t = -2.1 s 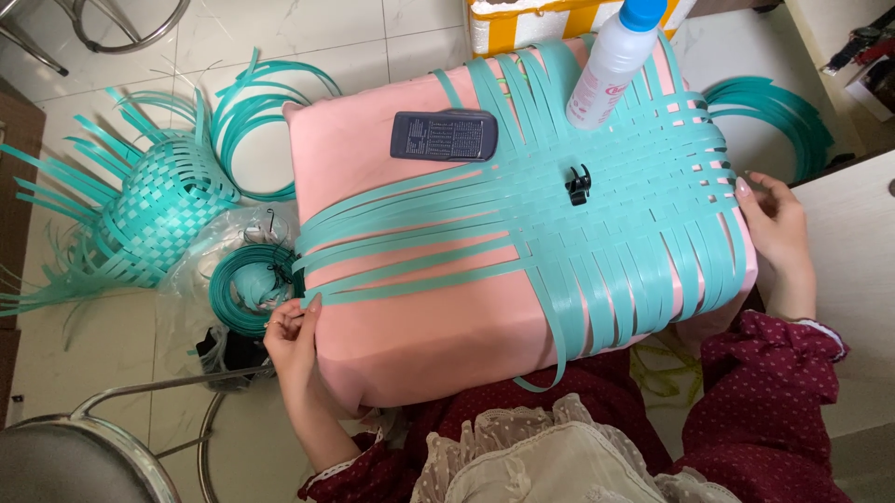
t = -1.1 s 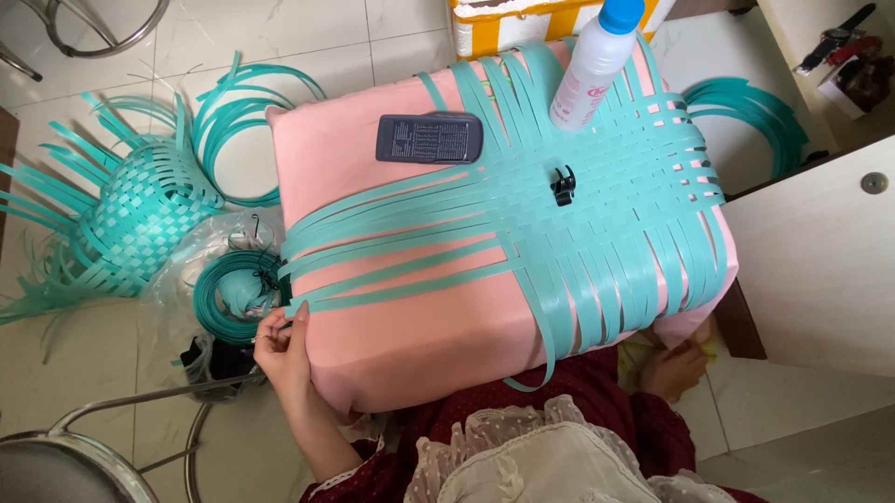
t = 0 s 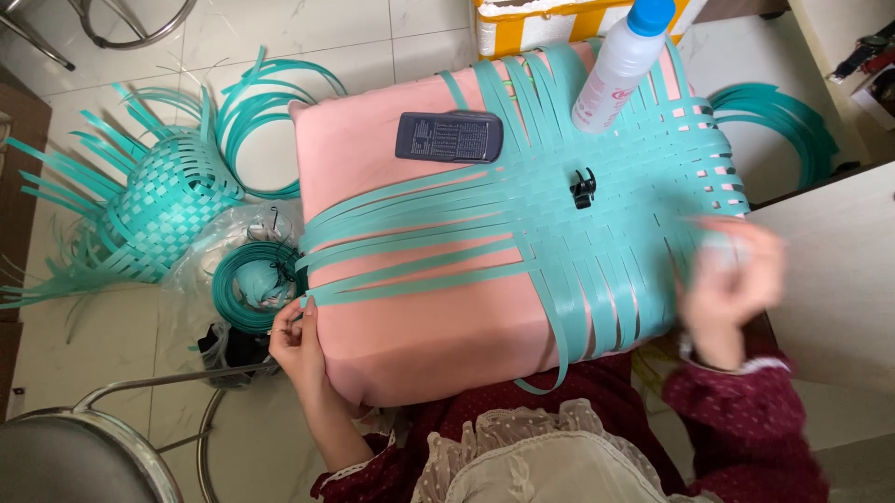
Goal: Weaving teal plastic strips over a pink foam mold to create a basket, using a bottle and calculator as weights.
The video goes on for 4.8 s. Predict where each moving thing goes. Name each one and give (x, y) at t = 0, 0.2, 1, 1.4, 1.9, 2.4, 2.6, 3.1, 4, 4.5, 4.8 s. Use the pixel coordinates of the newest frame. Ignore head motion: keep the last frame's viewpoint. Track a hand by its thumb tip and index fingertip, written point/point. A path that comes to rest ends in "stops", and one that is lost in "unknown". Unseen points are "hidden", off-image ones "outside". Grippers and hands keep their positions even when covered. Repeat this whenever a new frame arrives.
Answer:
teal plastic strip: (420, 285) (407, 290) (382, 295) (384, 296) (385, 295) (381, 294) (382, 295) (391, 291) stops
left hand: (308, 303)/(302, 301) (312, 311)/(301, 308) (316, 307)/(297, 303) (294, 296)/(302, 291) (305, 288)/(298, 292) (287, 290)/(287, 294) (299, 290)/(291, 282) (300, 291)/(297, 287) (296, 271)/(296, 272) (290, 275)/(290, 278) (290, 278)/(287, 281)
right hand: (720, 241)/(710, 231) (449, 307)/(428, 272) (404, 311)/(380, 279) (408, 310)/(379, 279) (409, 311)/(381, 279) (409, 311)/(381, 283) (408, 311)/(380, 285) (408, 306)/(392, 255) (409, 300)/(393, 254) (411, 300)/(394, 261) (410, 300)/(393, 264)

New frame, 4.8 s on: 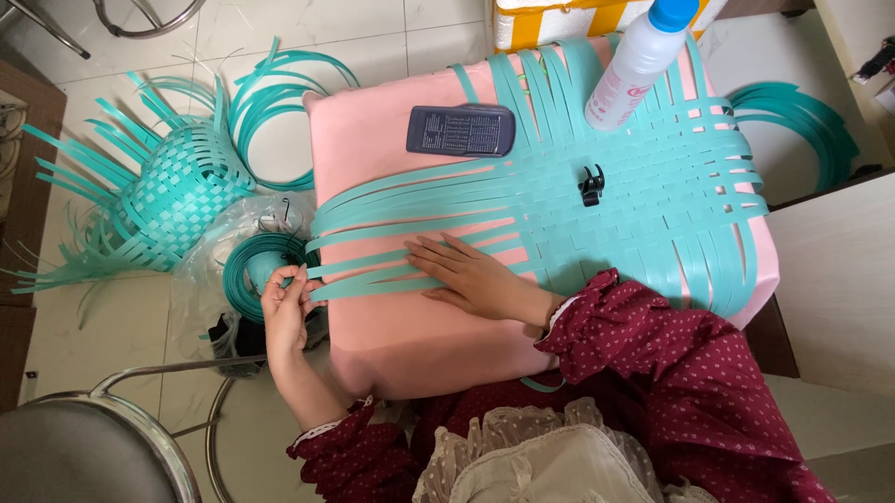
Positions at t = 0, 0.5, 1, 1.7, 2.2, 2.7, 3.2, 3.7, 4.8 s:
teal plastic strip: hidden hidden (532, 210) (552, 205) (624, 188) stops
left hand: (302, 270)/(299, 274) (298, 240)/(317, 246) (280, 260)/(276, 252) (396, 260)/(385, 227) (404, 261)/(397, 228) (408, 258)/(397, 228) (412, 258)/(397, 228) (503, 252)/(493, 201) (741, 206)/(724, 145)
right hand: (423, 297)/(406, 259) (423, 297)/(406, 260) (425, 296)/(406, 259) (546, 224)/(537, 206) (769, 169)/(758, 177) (763, 140)/(772, 153) (769, 138)/(780, 148) (739, 153)/(763, 147) (747, 148)/(761, 141)

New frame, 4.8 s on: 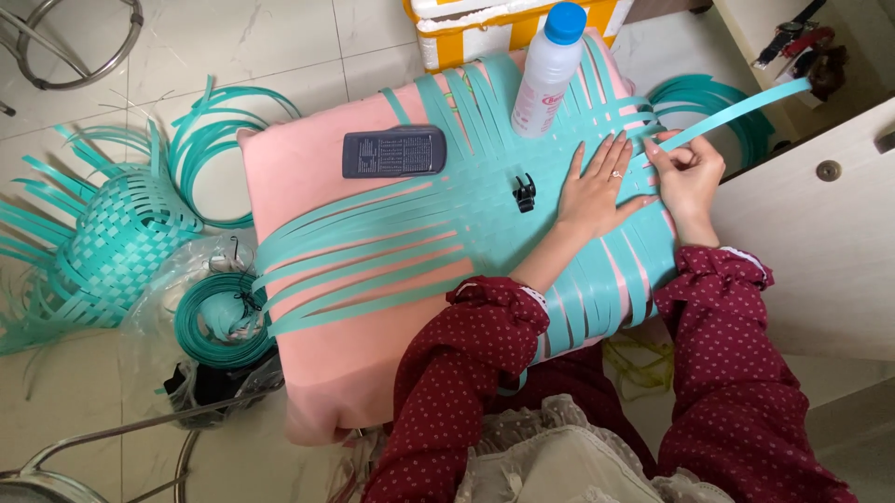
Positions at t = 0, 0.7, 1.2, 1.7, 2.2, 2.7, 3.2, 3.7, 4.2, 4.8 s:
left hand: (652, 199)/(629, 144) (652, 199)/(629, 142) (649, 195)/(626, 141) (648, 196)/(625, 142) (660, 191)/(646, 135) (246, 320)/(237, 302) (172, 349)/(230, 284) (190, 333)/(225, 291) (229, 284)/(239, 275) (226, 277)/(227, 266)
right hand: (647, 145)/(658, 137) (676, 131)/(677, 135) (645, 144)/(675, 129) (658, 138)/(682, 127) stops

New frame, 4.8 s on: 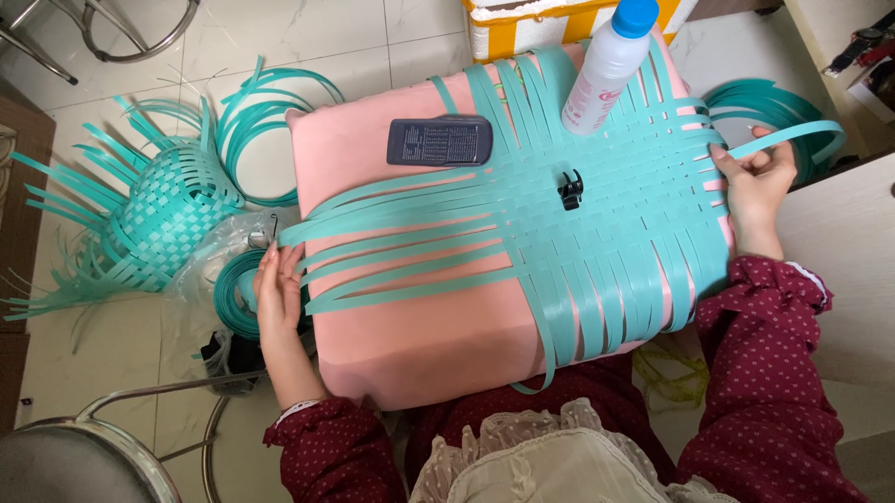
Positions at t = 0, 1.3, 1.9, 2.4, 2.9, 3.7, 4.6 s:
left hand: (273, 253)/(273, 243) (273, 262)/(269, 259) (266, 257)/(263, 254) (244, 248)/(240, 248) (249, 251)/(244, 250) (258, 257)/(251, 253) (403, 229)/(381, 196)
right hand: (716, 147)/(751, 134) (717, 144)/(752, 141) (708, 152)/(728, 144) (717, 141)/(720, 166) (744, 126)/(756, 131) (713, 135)/(753, 131) (715, 136)/(752, 130)

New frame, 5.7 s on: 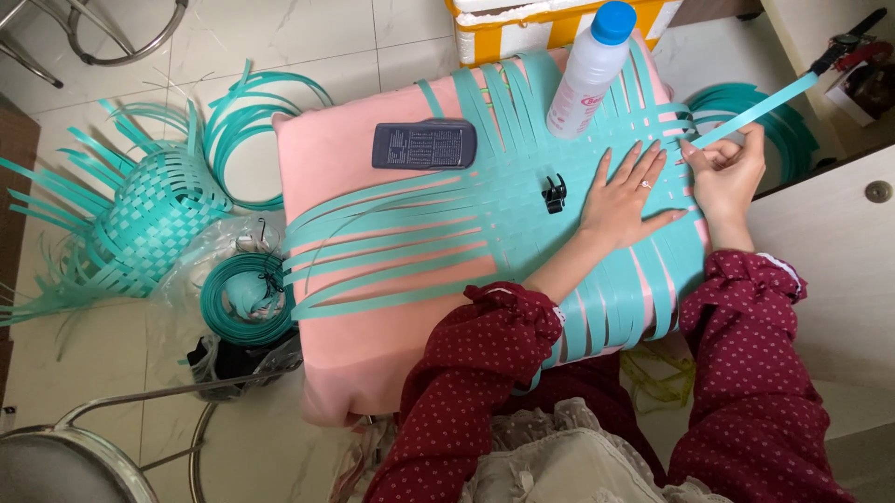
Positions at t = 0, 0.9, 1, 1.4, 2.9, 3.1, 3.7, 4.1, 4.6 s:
left hand: (682, 214)/(664, 151) (683, 215)/(664, 152) (682, 214)/(665, 152) (683, 214)/(665, 150) (574, 285)/(588, 258) (265, 225)/(272, 226) (270, 252)/(262, 244) (266, 256)/(269, 242) (281, 272)/(266, 246)
right hand: (684, 140)/(725, 140) (697, 137)/(739, 137) (700, 137)/(741, 137) (710, 138)/(753, 130) (701, 145)/(770, 121) stops

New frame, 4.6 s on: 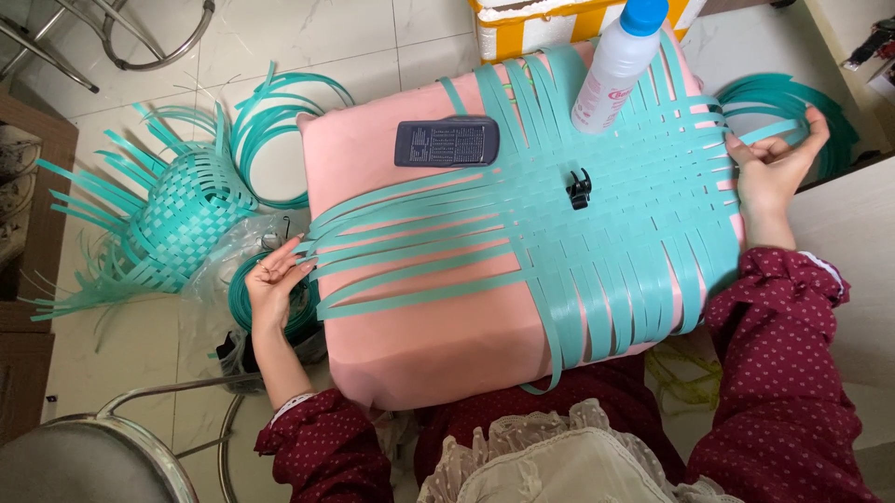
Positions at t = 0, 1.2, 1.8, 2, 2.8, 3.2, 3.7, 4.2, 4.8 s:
left hand: (308, 266)/(293, 241) (298, 265)/(296, 255) (297, 259)/(298, 247) (294, 249)/(301, 246) (281, 236)/(271, 238) (296, 230)/(286, 233) (291, 242)/(270, 237) (302, 225)/(310, 244) (372, 237)/(361, 205)
right hand: (732, 138)/(804, 110) (733, 138)/(805, 110) (728, 139)/(748, 139) (729, 130)/(740, 155) (744, 113)/(766, 124) (740, 116)/(771, 119) (737, 117)/(770, 120) stops

